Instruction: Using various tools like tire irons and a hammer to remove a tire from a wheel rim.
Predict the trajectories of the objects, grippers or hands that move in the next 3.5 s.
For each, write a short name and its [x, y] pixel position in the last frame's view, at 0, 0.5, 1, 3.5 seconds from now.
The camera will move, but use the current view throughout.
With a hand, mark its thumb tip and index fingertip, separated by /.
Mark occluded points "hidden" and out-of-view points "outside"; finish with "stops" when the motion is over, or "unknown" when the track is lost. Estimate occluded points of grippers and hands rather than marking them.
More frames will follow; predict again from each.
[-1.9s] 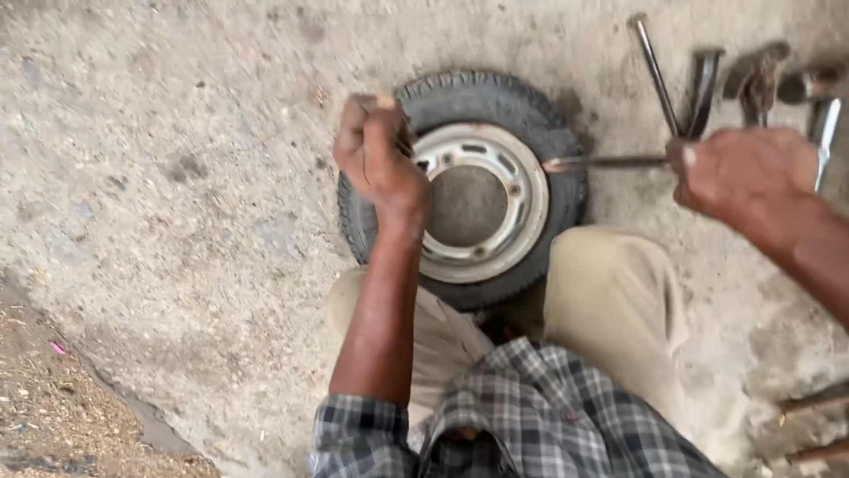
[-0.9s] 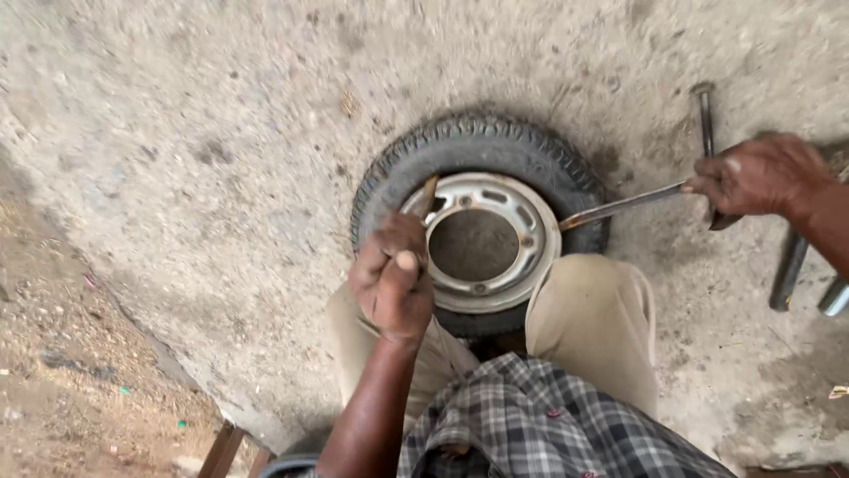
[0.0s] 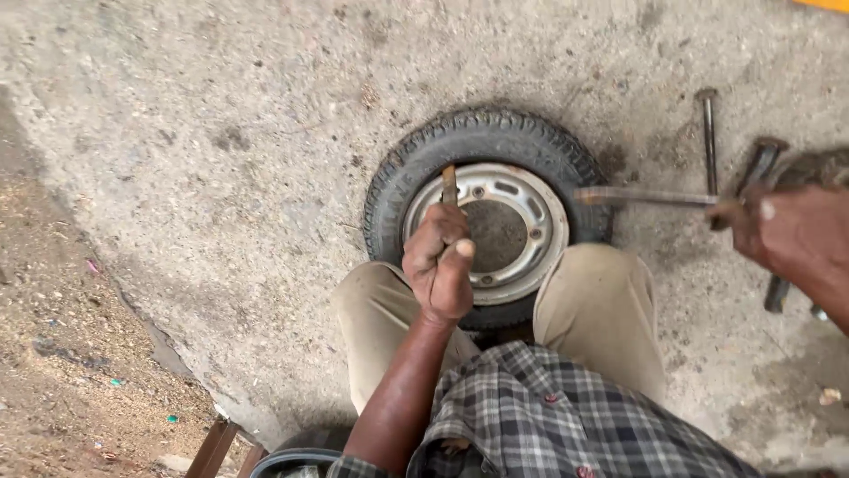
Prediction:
shiny steel tire iron: [683, 200] [657, 162] [657, 146] [464, 337]
left hand: [464, 241]/[457, 247] [474, 247]/[465, 252] [491, 262]/[482, 263] unknown
right hand: [714, 210]/[754, 223] [685, 169]/[722, 156] [692, 150]/[728, 138] [449, 323]/[436, 306]

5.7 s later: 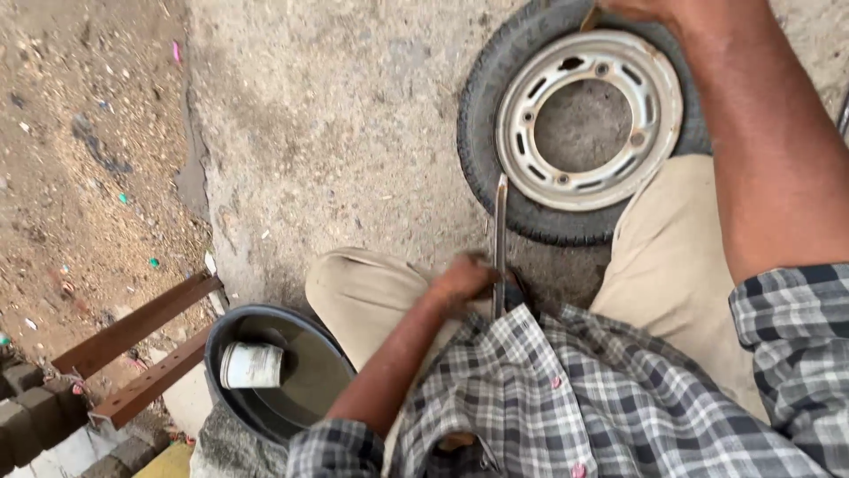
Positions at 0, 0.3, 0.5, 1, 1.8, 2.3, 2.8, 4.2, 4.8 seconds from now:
rusty tire iron with looped handle: hidden hidden [589, 21] [580, 33] [621, 35] [630, 34] [650, 49] [609, 44] [652, 60]
shiny steel tire iron: [500, 250] [467, 230] [455, 240] [445, 198] [431, 225] [418, 221] [417, 219] [418, 142] [418, 141]
left hand: [506, 273]/[487, 249] [471, 253]/[474, 247] [452, 262]/[449, 247] [441, 213]/[437, 216] [432, 229]/[430, 213] [430, 226]/[410, 227] [427, 222]/[409, 220] [438, 137]/[426, 147] [443, 150]/[424, 139]

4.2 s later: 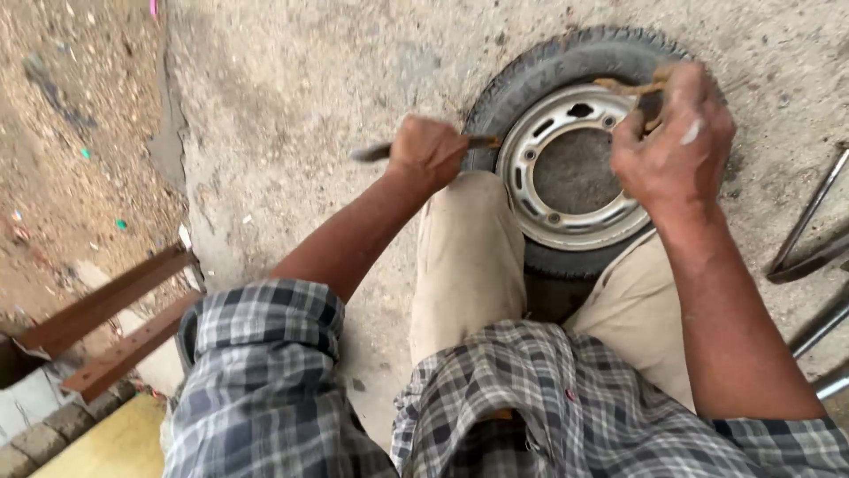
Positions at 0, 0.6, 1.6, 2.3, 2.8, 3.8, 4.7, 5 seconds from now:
rusty tire iron with looped handle: [642, 89] [687, 130] [646, 173] [594, 138] [632, 126] [643, 94] [666, 78] [663, 62]
shiny steel tire iron: [427, 147] [427, 144] [410, 124] [658, 181] [729, 150] [791, 264] outside outside
left hand: [449, 146]/[435, 153] [452, 157]/[433, 141] [446, 133]/[416, 127] [687, 150]/[657, 175] [731, 154]/[685, 165] [671, 135]/[646, 125] [675, 129]/[645, 101] [676, 116]/[640, 100]
right hand: [648, 113]/[664, 93] [701, 146]/[729, 121] [637, 200]/[666, 185] [593, 226]/[611, 197] [656, 257]/[685, 219] [799, 285]/[792, 253] outside outside

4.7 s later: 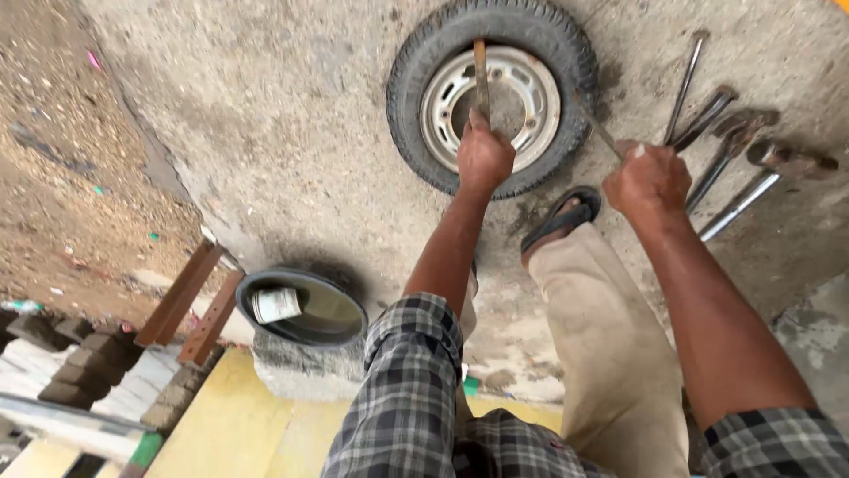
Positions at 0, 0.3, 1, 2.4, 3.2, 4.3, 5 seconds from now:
rusty tire iron with looped handle: [482, 90] [475, 79] [485, 74] [467, 83] [457, 80] [482, 85] [492, 95]
shiny steel tire iron: [617, 149] [612, 140] [644, 154] [584, 37] [578, 4] [558, 42] [545, 113]
left hand: [494, 136]/[472, 110] [491, 129]/[468, 111] [485, 133]/[467, 101] [484, 120]/[468, 118] [483, 113]/[468, 116] [493, 138]/[477, 121] [495, 128]/[484, 134]
right hand: [613, 182]/[616, 152] [615, 174]/[619, 151] [660, 181]/[655, 166] [617, 37]/[617, 25] outside [572, 50]/[586, 48] [530, 164]/[544, 156]

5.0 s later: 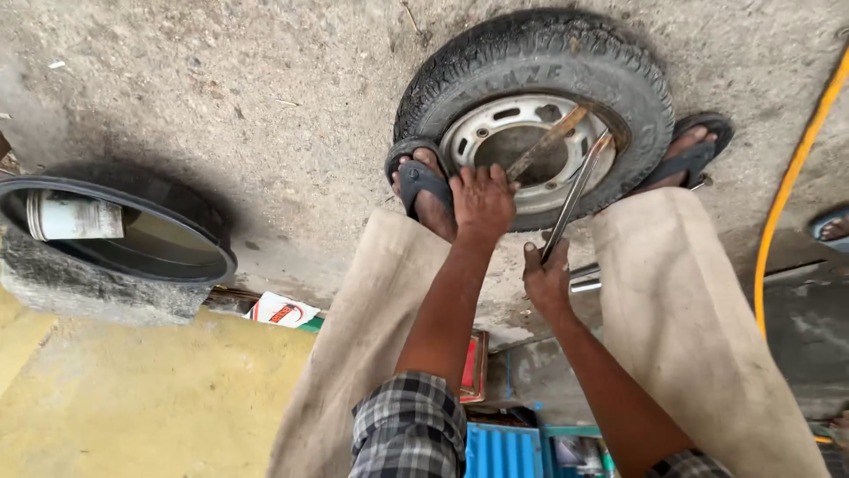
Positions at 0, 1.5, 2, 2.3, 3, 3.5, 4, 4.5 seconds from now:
rusty tire iron with looped handle: [537, 149] [484, 171] stops
shiny steel tire iron: [572, 202] [559, 239] [529, 236] [528, 242] [580, 248] [630, 233] [631, 224] [614, 233]
left hand: [518, 186]/[496, 176] [521, 274]/[499, 251] [414, 308]/[411, 277] [387, 296]/[394, 275] [590, 276]/[557, 254] [654, 224]/[618, 226] [652, 210]/[610, 218] [628, 219]/[618, 226]
right hand: [527, 245]/[541, 240] [548, 286]/[566, 248] [496, 281]/[523, 258] [495, 283]/[518, 264] [601, 281]/[609, 263] [678, 275]/[684, 269] [684, 264]/[697, 266] [675, 287]/[675, 296]

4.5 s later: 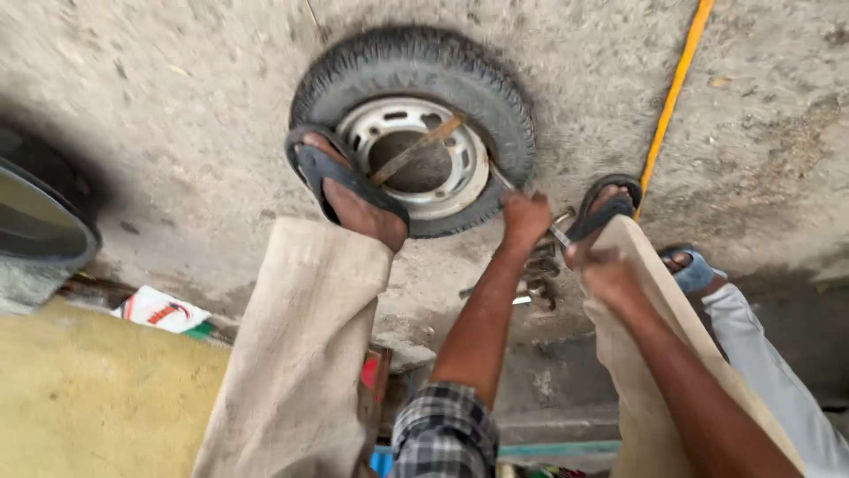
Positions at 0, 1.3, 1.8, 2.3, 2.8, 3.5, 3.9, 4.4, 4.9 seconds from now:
shiny steel tire iron: [535, 212] [480, 215] [490, 217] [518, 224] [518, 216] [511, 223] [490, 248] [447, 232] [474, 270]
left hand: [547, 200]/[538, 208] [505, 204]/[495, 207] [494, 207]/[493, 216] [530, 216]/[504, 214] [526, 204]/[494, 212] [518, 211]/[508, 217] [506, 226]/[496, 225] [486, 217]/[474, 209] [481, 256]/[466, 252]
right hand: [585, 260]/[586, 270] [460, 270]/[460, 264] [477, 270]/[489, 260] [546, 267]/[546, 270] [551, 247]/[560, 264] [535, 269]/[530, 294] [490, 278]/[475, 301] [386, 257]/[384, 256] [480, 310]/[470, 315]

